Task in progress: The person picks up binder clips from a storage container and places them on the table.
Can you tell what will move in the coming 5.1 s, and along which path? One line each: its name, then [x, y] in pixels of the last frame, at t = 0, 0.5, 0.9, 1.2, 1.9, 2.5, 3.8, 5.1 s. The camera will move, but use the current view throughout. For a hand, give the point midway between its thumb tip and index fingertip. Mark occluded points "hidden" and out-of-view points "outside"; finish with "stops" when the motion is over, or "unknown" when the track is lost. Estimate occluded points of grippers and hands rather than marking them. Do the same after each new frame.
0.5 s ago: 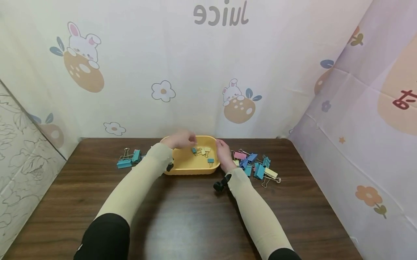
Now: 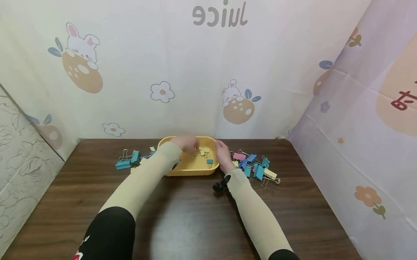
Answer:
small teal binder clip: hidden hidden hidden hidden [164, 154] [129, 172] [124, 180] [124, 180]
left hand: [202, 152] [200, 152] [202, 151] [198, 150] [174, 157] [138, 174] [152, 164] [209, 153]

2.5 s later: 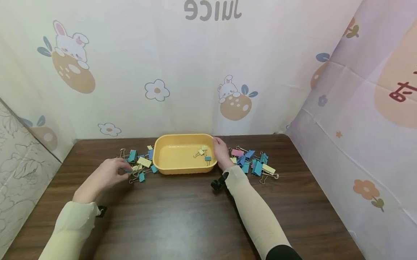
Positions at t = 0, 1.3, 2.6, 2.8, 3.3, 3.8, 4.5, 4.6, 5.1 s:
small teal binder clip: [125, 173] [121, 181] stops
small yellow binder clip: [201, 152] [201, 152] [201, 152] [199, 152] [198, 152] [197, 151] [176, 156] [170, 159] [144, 173]
left hand: [135, 174] [148, 164] [206, 151] [206, 153] [206, 155] [204, 152] [182, 156] [175, 159] [151, 175]

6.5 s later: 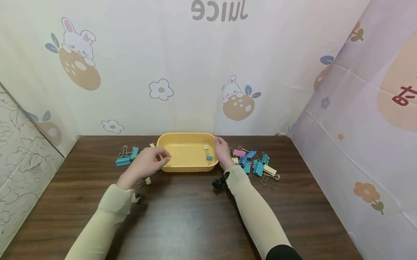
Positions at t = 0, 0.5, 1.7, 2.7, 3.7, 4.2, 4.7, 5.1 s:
small teal binder clip: [209, 157] [209, 157] [209, 157] [212, 159] [205, 157] [183, 150] [148, 160] [140, 176]
left hand: [176, 160] [209, 154] [215, 161] [219, 161] [212, 159] [190, 151] [156, 164] [146, 178]

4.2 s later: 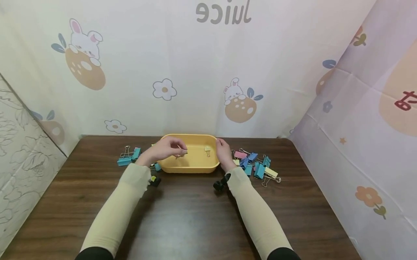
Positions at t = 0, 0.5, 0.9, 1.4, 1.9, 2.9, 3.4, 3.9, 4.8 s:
small teal binder clip: [184, 152] [149, 160] [141, 177] [138, 181] [136, 183] stops
small yellow binder clip: [207, 148] [207, 148] [207, 148] [207, 148] [207, 148] [207, 148] [207, 148] [207, 149] [200, 159]
left hand: [191, 153] [157, 165] [147, 179] [145, 182] [158, 164] [211, 144] [216, 150] [216, 154] [206, 162]

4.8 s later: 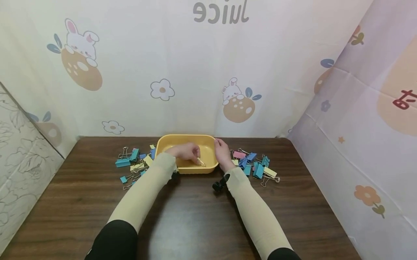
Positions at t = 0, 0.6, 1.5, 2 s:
small yellow binder clip: [198, 160] [172, 160] [127, 180] [124, 188]
left hand: [204, 162] [178, 162] [134, 181] [129, 184]

